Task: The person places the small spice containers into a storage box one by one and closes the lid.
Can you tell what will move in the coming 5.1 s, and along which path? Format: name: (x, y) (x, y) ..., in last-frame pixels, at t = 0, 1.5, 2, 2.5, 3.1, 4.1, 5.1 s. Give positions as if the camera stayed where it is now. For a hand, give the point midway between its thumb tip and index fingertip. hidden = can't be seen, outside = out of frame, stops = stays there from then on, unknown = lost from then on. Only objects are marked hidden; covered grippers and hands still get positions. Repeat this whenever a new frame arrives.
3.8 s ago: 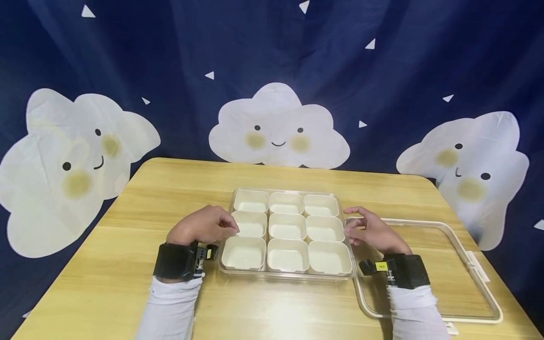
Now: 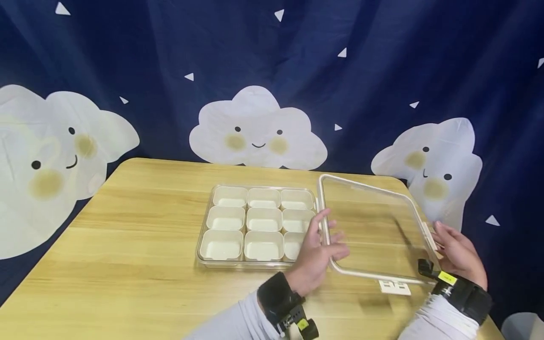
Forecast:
clear storage box lid with white rim and latches: (376, 230) (272, 206) (265, 209) (264, 215) stops
left hand: (339, 230) (206, 198) (203, 203) (202, 211) (202, 212) stops
right hand: (433, 225) (332, 198) (326, 205) (324, 211) (323, 212) unknown

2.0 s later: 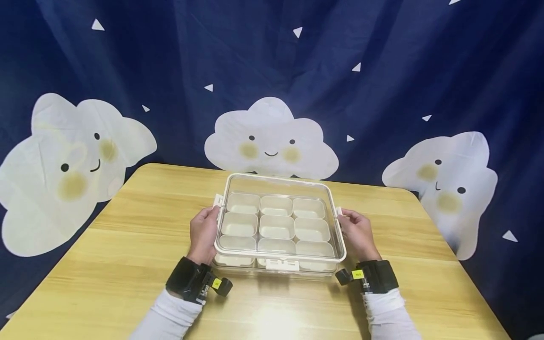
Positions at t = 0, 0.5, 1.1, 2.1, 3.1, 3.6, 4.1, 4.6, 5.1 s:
left hand: (219, 208) (217, 215) (216, 217) (220, 218) (219, 219) stops

